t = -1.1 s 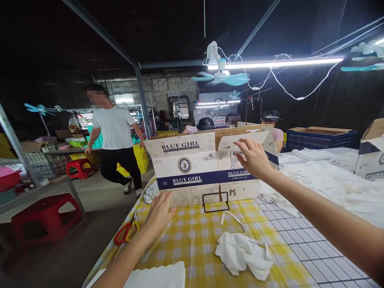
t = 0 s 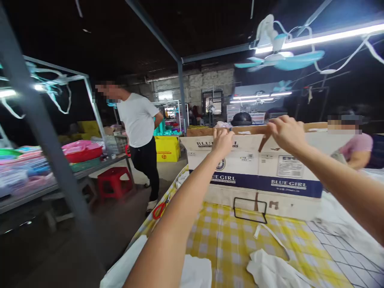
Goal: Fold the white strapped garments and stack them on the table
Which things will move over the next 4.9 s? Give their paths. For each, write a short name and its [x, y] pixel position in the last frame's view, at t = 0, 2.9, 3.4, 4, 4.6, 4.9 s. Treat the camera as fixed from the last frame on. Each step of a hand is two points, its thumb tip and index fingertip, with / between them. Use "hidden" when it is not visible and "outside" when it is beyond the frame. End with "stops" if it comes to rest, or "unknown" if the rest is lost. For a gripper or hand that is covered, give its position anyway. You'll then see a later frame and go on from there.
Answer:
white and blue cardboard box: [255, 172] [267, 196] stops
white strapped garment: [276, 273] [275, 285] outside hidden outside hidden
left hand: [232, 140]/[234, 135] outside outside unknown
right hand: [269, 125]/[270, 124] outside outside unknown

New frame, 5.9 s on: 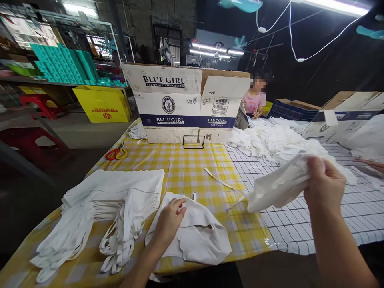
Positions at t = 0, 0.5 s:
white strapped garment: [282, 184] [254, 196]
left hand: [185, 208]/[188, 201] [184, 231]/[187, 217]
right hand: [310, 163]/[302, 161] [218, 221]/[213, 215]

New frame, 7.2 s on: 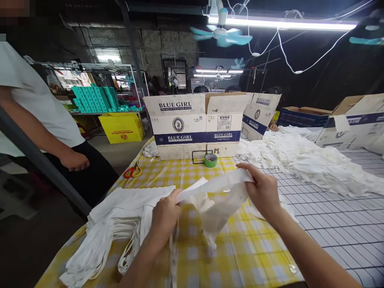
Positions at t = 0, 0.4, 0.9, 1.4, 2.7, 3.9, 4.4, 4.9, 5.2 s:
white strapped garment: [286, 211] [286, 211] [269, 204] [279, 207] stops
white strapped garment: [215, 204] [223, 216] [229, 229] [225, 231] [207, 241] [247, 228] [232, 259] [221, 283] [218, 235]
left hand: [175, 203]/[182, 192] [158, 202]/[162, 193] [211, 227]/[215, 220] [230, 214]/[232, 214] [138, 208]/[140, 209] [113, 217]/[114, 214] unknown
right hand: [251, 182]/[237, 167] [258, 195]/[244, 190] [269, 204]/[268, 206] [237, 221]/[238, 219] [258, 214]/[260, 217] unknown

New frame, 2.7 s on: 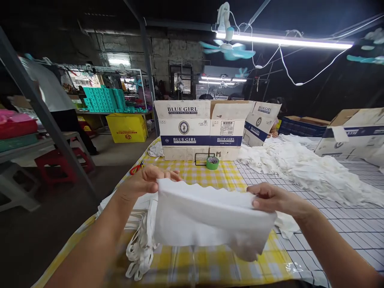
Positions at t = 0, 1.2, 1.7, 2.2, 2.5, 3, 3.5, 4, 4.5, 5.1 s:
white strapped garment: [213, 218] [245, 207] [232, 235] [222, 258] [218, 231] [216, 217] [216, 211] [216, 209] [217, 209] [213, 206]
left hand: [158, 190]/[158, 193] [144, 191]/[143, 191] unknown

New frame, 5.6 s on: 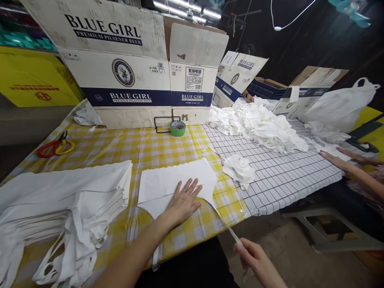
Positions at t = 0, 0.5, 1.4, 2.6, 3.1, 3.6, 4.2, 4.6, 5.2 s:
right hand: [236, 244]/[237, 256] [251, 245]/[248, 243] [230, 191]/[225, 194] [214, 182]/[210, 183] [206, 180]/[203, 182] [205, 181]/[199, 183] [205, 180]/[200, 183] [204, 179]/[199, 183] [199, 181]/[194, 184]

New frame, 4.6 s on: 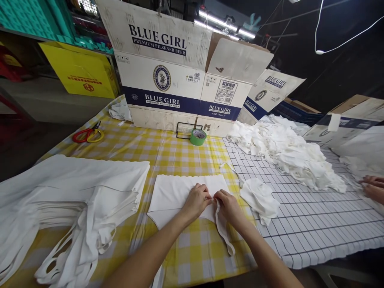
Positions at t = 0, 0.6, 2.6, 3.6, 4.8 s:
white strapped garment: [186, 198] [187, 198] [189, 205] [186, 212] [188, 205]
left hand: [213, 201]/[214, 202] [212, 202]/[211, 204] [159, 255]/[181, 235] outside [178, 248]/[184, 242]
right hand: [222, 200]/[215, 202] [216, 201]/[210, 203] outside outside [192, 239]/[184, 245]

